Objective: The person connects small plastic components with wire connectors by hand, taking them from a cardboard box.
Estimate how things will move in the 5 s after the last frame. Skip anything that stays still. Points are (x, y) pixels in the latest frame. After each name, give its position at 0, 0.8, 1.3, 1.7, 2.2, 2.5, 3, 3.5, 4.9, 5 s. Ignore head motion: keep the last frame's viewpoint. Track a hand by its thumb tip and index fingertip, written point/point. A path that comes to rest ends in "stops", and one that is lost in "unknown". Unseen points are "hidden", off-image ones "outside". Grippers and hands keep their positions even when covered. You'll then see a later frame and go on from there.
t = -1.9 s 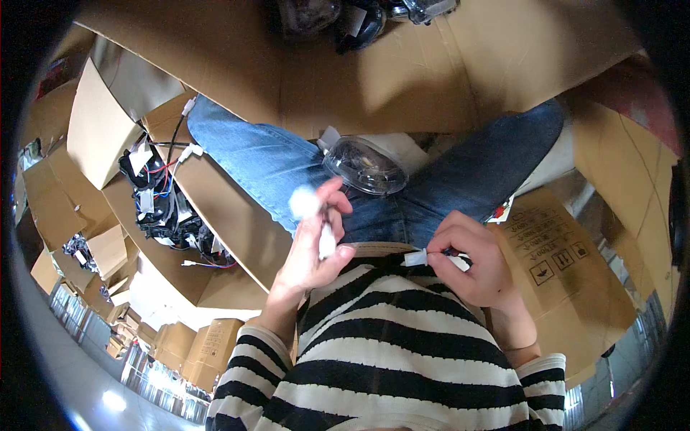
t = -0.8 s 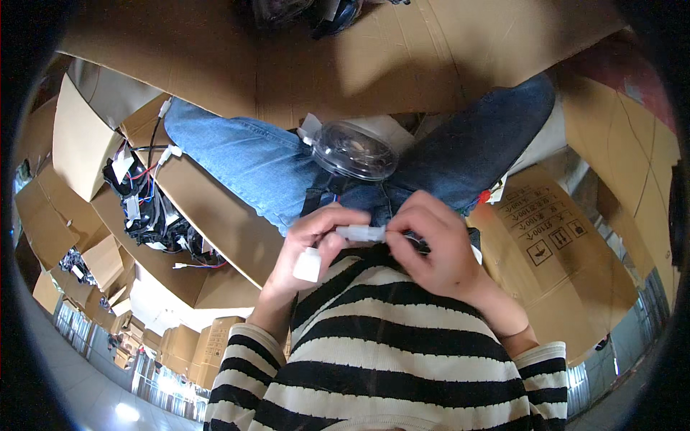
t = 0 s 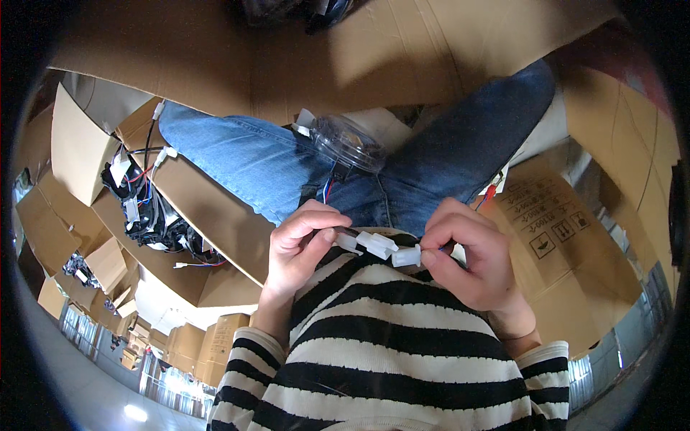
small white test plug with wires: (406, 256) (431, 230) (414, 225) (418, 198) (411, 163) (408, 152) (412, 187) (410, 231) (308, 230) (308, 227)
black lamp with clear lens and wires: (347, 143) (338, 147) (111, 258) hidden hidden hidden hidden hidden hidden hidden
black lamp with clear lens and wires: hidden hidden outside outside outside outside (302, 110) (317, 160) (279, 156) (280, 157)
left hand: (334, 232)/(346, 223) (299, 243)/(309, 233) (92, 334)/(84, 332) (112, 223)/(112, 215) outside outside (234, 104)/(261, 97) (245, 160)/(263, 153) (288, 238)/(281, 227) (288, 237)/(282, 225)
right hand: (424, 258)/(431, 256) (440, 235)/(446, 231) (432, 225)/(435, 218) (433, 195)/(435, 190) (430, 165)/(426, 167) (427, 152)/(426, 154) (432, 188)/(435, 185) (426, 233)/(431, 228) (321, 229)/(328, 229) (323, 224)/(330, 222)

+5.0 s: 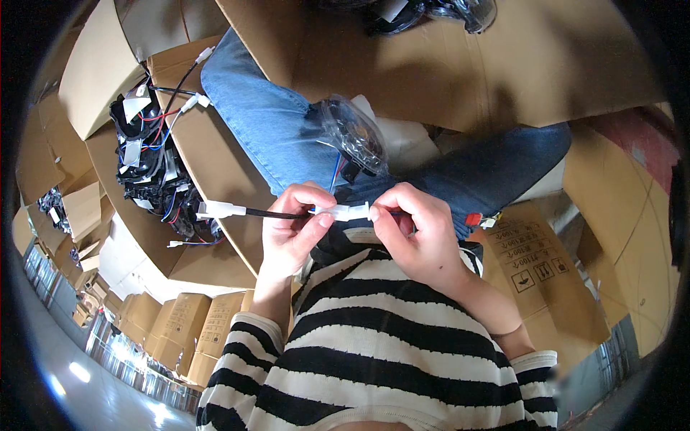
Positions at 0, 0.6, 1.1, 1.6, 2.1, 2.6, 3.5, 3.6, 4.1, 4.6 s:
small white test plug with wires: (359, 212) (401, 232) (399, 243) (399, 228) (442, 219) (445, 197) (471, 153) (470, 155) (471, 146) (485, 143)
black lamp with clear lens and wires: (353, 136) (353, 137) (356, 139) (366, 133) (141, 197) (115, 136) hidden hidden hidden hidden
black lamp with clear lens and wires: (395, 13) (395, 13) (395, 13) (395, 13) (395, 13) (395, 13) (393, 16) (395, 16) (396, 12) (418, 67)
left hand: (331, 219)/(327, 205) (332, 225)/(349, 202) (338, 248)/(353, 238) (339, 250)/(355, 247) (63, 359)/(58, 345) (258, 61)/(253, 53) (402, 45)/(393, 34) (397, 41)/(391, 33) (392, 23)/(389, 21) (342, 51)/(368, 41)
right hand: (376, 213)/(382, 213) (416, 228)/(420, 222) (422, 235)/(426, 233) (417, 227)/(422, 224) (458, 224)/(461, 228) (464, 202)/(460, 205) (486, 158)/(482, 167) (484, 161)/(481, 168) (485, 150)/(481, 158) (492, 149)/(476, 156)

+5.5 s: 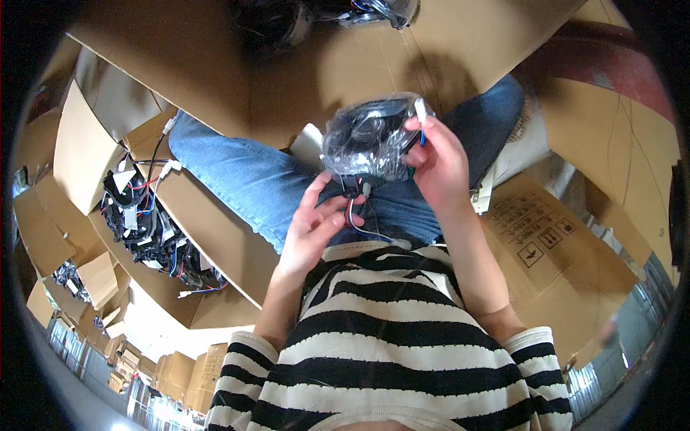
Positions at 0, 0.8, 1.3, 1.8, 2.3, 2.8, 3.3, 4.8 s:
small white test plug with wires: (420, 109) (398, 98) (406, 164) (415, 240) (441, 213) (468, 231) (475, 233) (460, 269)
black lamp with clear lens and wires: (372, 140) (366, 134) (363, 151) (330, 157) (333, 150) (331, 147) (328, 152) (333, 158)
left hand: (342, 218)/(338, 175) (383, 198)/(391, 193) (373, 211)/(383, 210) (357, 244)/(357, 242) (371, 218)/(389, 206) (360, 219)/(384, 205) (354, 223)/(363, 223) (376, 247)/(380, 259)
right hand: (426, 124)/(409, 126) (407, 107)/(391, 110) (415, 171)/(406, 181) (430, 239)/(434, 240) (453, 218)/(454, 221) (481, 228)/(480, 231) (485, 235)/(487, 236) (473, 273)/(478, 262)

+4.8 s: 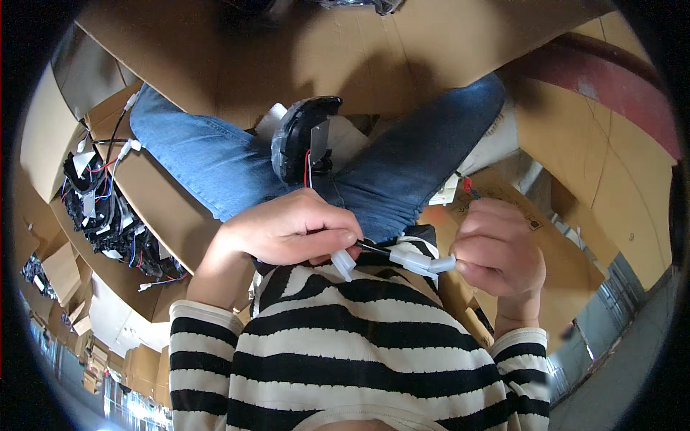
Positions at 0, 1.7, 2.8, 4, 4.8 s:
small white test plug with wires: (442, 264) (395, 196) (400, 135) (392, 127) (383, 259)
black lamp with clear lens and wires: (304, 140) (90, 239) stops
black lamp with clear lens and wires: hidden hidden (323, 38) (324, 18) (268, 134)
black lamp with clear lens and wires: hidden outside (246, 23) stops
left hand: (352, 238)/(355, 250) (260, 7)/outside (305, 13)/(301, 18) outside/(326, 8) (277, 216)/(274, 175)
right hand: (455, 268)/(460, 257) (410, 196)/(407, 195) (410, 136)/(409, 140) (404, 125)/(402, 133) (396, 252)/(396, 247)

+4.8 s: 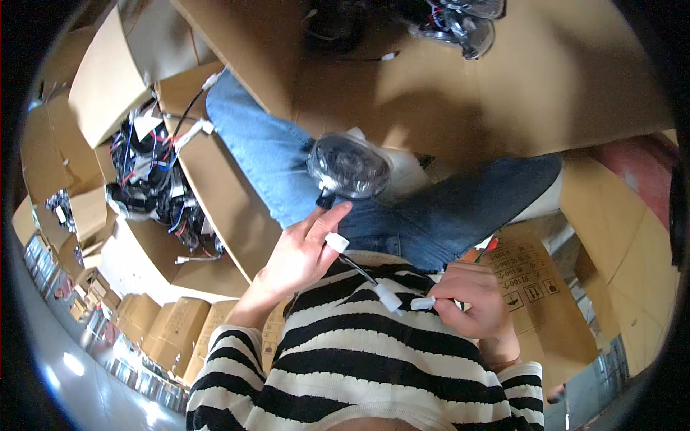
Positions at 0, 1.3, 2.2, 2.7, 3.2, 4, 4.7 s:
small white test plug with wires: (423, 304) (388, 279) (391, 286) (388, 282) (386, 271) (417, 254) (430, 207)
black lamp with clear lens and wires: (348, 166) (353, 181) (349, 176) (349, 177) (353, 175) (134, 225) (179, 218)
left hand: (339, 240)/(346, 206) (326, 275)/(335, 268) (316, 253)/(320, 251) (320, 253)/(324, 253) (323, 251)/(327, 252) (97, 225)/(88, 218) (334, 49)/(350, 58)
right hand: (434, 301)/(435, 297) (400, 280)/(400, 275) (406, 286)/(412, 281) (414, 293)/(411, 281) (404, 274)/(402, 269) (430, 256)/(435, 254) (442, 210)/(445, 208)

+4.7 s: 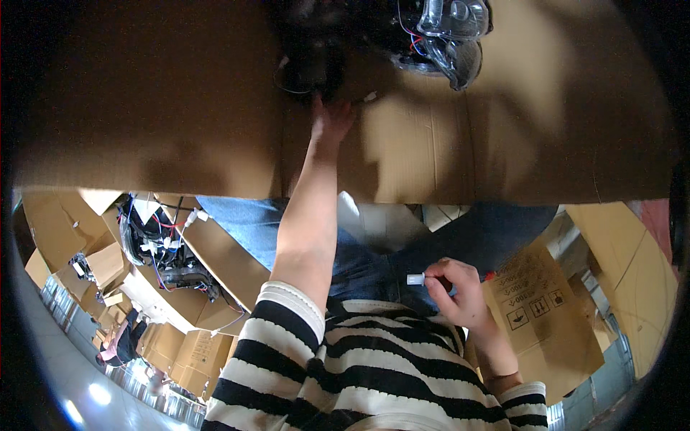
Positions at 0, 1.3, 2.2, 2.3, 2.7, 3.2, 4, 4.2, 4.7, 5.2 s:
small white test plug with wires: (415, 279) (415, 306) (346, 343) (345, 343) (357, 337) (372, 348) (363, 355) (393, 354) (381, 341) (410, 302)
black lamp with clear lens and wires: (309, 68) (348, 170) (327, 284) (326, 285) (328, 290) (327, 305) (335, 293) (333, 304) (145, 290) (157, 306)
left hand: (315, 91)/(334, 94) (302, 149)/(316, 135) (317, 322)/(324, 303) (317, 321)/(323, 304) (324, 322)/(328, 305) (311, 341)/(319, 326) (318, 350)/(326, 346) (279, 362)/(287, 348) (116, 332)/(111, 319) (372, 85)/(387, 93)
right hand: (427, 282)/(430, 278) (427, 310)/(430, 304) (358, 347)/(361, 347) (356, 345)/(359, 345) (369, 341)/(374, 341) (383, 351)/(386, 349) (378, 353)/(378, 355) (404, 354)/(408, 356) (397, 339)/(398, 343) (423, 306)/(425, 302)

